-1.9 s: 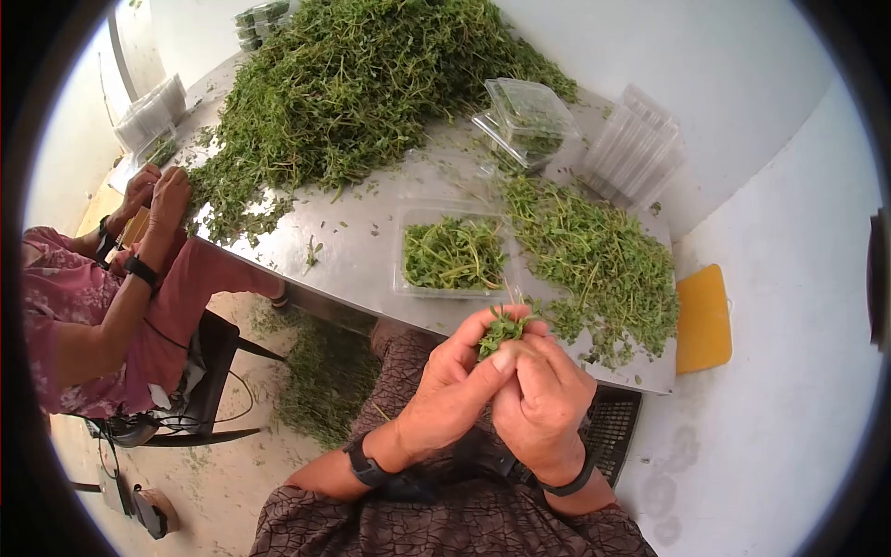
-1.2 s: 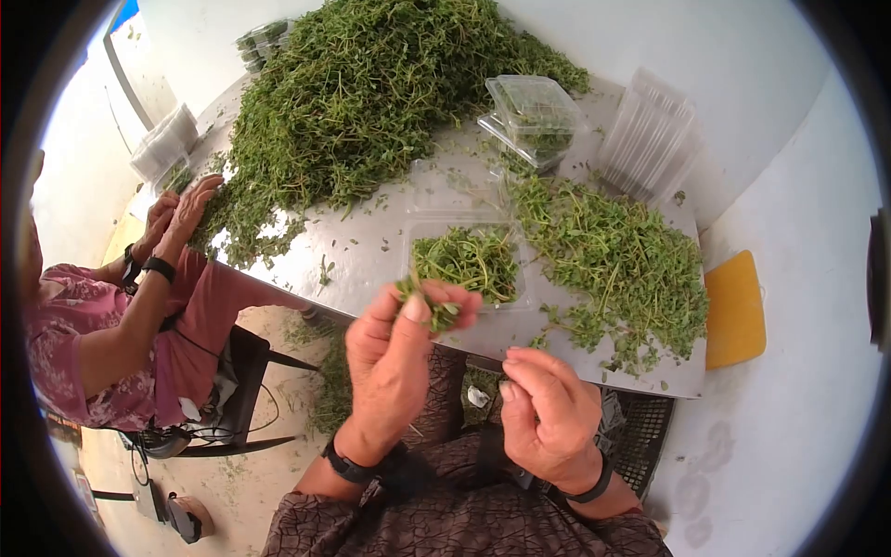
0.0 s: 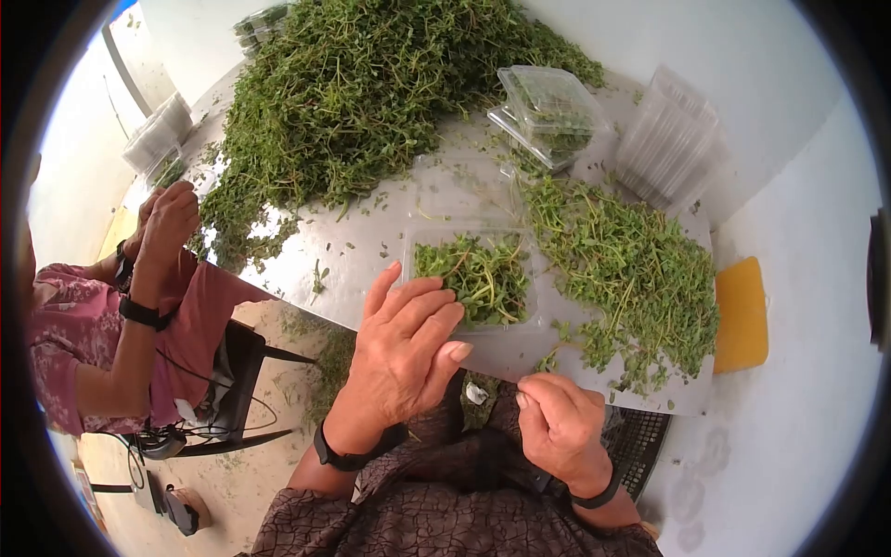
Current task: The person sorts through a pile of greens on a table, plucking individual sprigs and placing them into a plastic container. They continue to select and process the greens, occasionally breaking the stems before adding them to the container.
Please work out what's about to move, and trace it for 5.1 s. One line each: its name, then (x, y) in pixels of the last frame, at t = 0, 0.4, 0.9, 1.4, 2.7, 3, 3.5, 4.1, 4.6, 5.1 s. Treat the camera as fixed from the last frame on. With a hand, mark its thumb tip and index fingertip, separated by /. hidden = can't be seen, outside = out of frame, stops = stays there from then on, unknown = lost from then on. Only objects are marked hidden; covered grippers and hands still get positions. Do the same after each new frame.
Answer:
leafy green sprig: hidden hidden hidden (635, 243) (517, 358) (497, 371) (510, 377) (512, 418) (489, 443) (506, 365)
left hand: (465, 339)/(458, 310) (457, 343)/(442, 314) (498, 433)/(503, 415) (492, 428)/(500, 418) (490, 354)/(542, 324) (478, 365)/(525, 357) (502, 383)/(540, 374) (490, 447)/(495, 439) (475, 447)/(489, 434) (478, 372)/(504, 367)
right hand: (522, 395)/(525, 385) (563, 390)/(567, 379) (617, 269)/(625, 238) (642, 245)/(636, 235) (533, 381)/(533, 366) (523, 397)/(513, 375) (515, 395)/(512, 382) (515, 443)/(498, 418) (516, 442)/(514, 425) (581, 397)/(577, 394)

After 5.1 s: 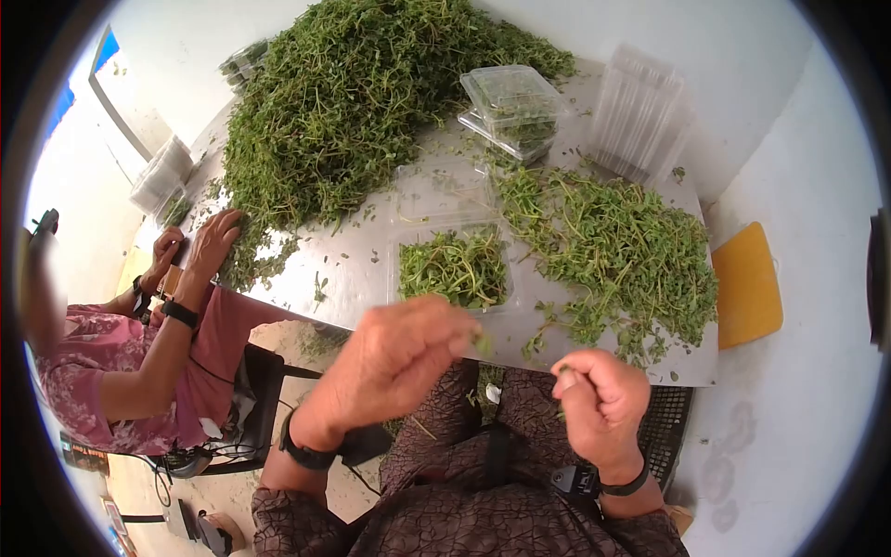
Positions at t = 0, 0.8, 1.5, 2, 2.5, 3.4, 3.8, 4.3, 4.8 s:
left hand: (454, 351)/(477, 343) (451, 283)/(500, 260) (505, 336)/(491, 293) (417, 326)/(415, 286) (422, 359)/(428, 311) (442, 342)/(434, 289) (453, 334)/(446, 287) unknown
right hand: (565, 371)/(559, 368) (558, 380)/(554, 373) (553, 382)/(550, 375) (576, 360)/(568, 354) (478, 274)/(467, 259) (493, 297)/(488, 257) (524, 291)/(520, 249) (532, 297)/(525, 279) (512, 293)/(504, 274)

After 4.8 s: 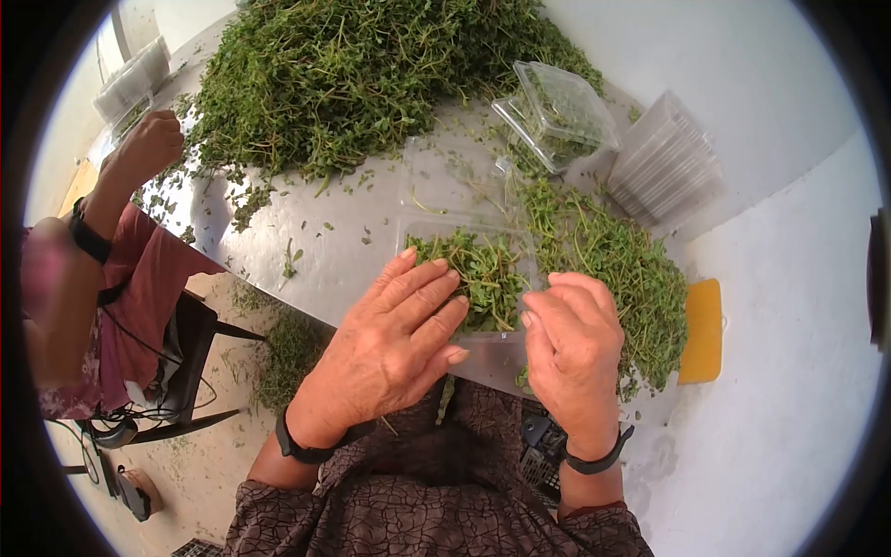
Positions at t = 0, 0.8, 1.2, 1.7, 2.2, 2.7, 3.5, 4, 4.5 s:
right hand: (531, 321)/(532, 302) (554, 326)/(552, 296) (548, 311)/(550, 305) (560, 299)/(558, 296) (571, 350)/(572, 329) (565, 351)/(569, 348) (646, 304)/(656, 294) (565, 287)/(572, 267) (503, 331)/(517, 292)

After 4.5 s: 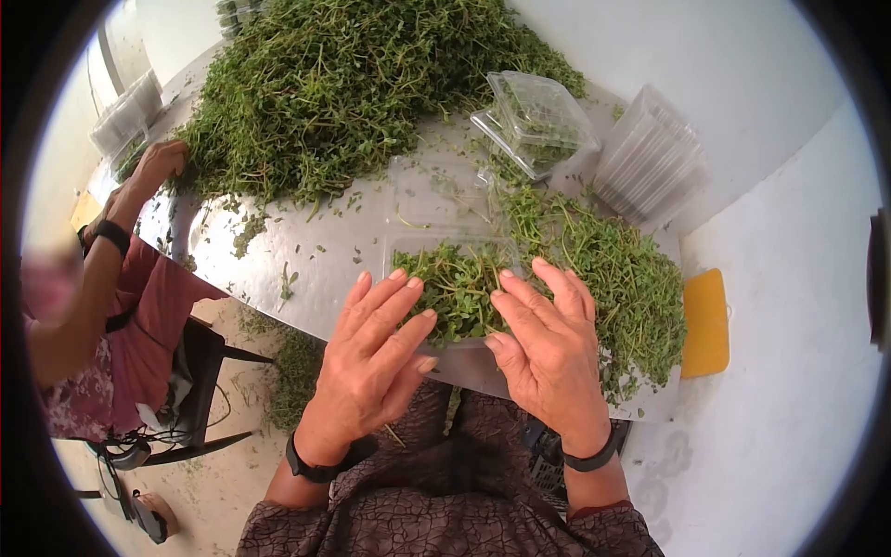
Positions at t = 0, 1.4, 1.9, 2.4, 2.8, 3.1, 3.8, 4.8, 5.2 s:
leafy green sprig: hidden hidden hidden hidden (617, 305) (642, 320) (577, 332) (583, 376) (567, 405)
left hand: (418, 358)/(429, 320) (348, 368)/(359, 348) (344, 360)/(359, 347) (363, 369)/(370, 359) (407, 390)/(422, 377) (518, 384)/(543, 354) (571, 333)/(585, 325) (577, 391)/(589, 362) (570, 424)/(560, 418)
right hand: (490, 338)/(501, 298) (619, 337)/(613, 328) (628, 309)/(633, 304) (586, 308)/(598, 305) (619, 301)/(620, 303) (647, 287)/(639, 294) (590, 364)/(589, 351) (606, 386)/(613, 376) (584, 415)/(592, 412)

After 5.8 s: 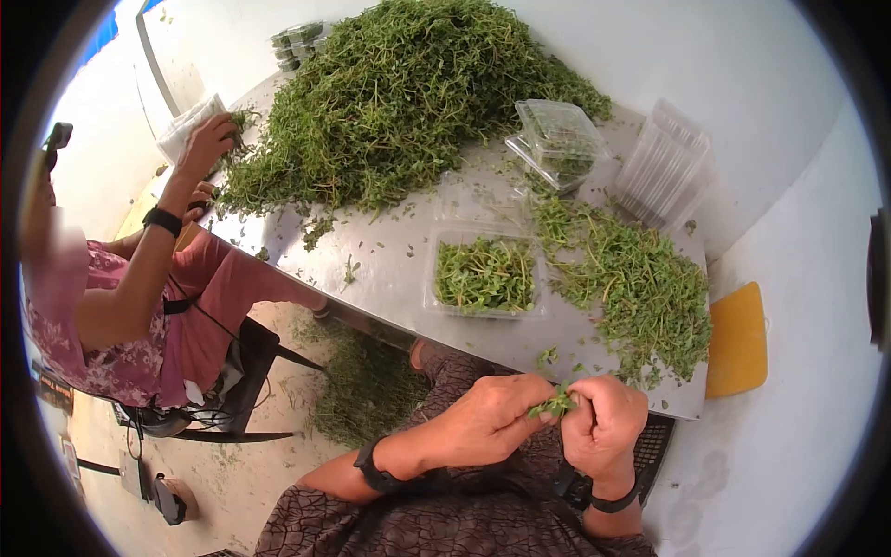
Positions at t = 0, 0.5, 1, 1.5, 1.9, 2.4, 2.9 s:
leafy green sprig: (555, 404) (449, 244) (438, 258) (431, 262) (435, 265) (428, 264) (416, 246)
left hand: (546, 417)/(546, 403) (452, 254)/(461, 243) (423, 273)/(438, 233) (406, 280)/(413, 253) (410, 278)/(416, 261) (404, 274)/(409, 253) (390, 250)/(394, 233)
right hand: (579, 397)/(576, 390) (585, 377)/(583, 370) (587, 367)/(587, 359) (587, 360)/(587, 351) (535, 288)/(531, 264) (477, 297)/(479, 268) (476, 293)/(481, 269)

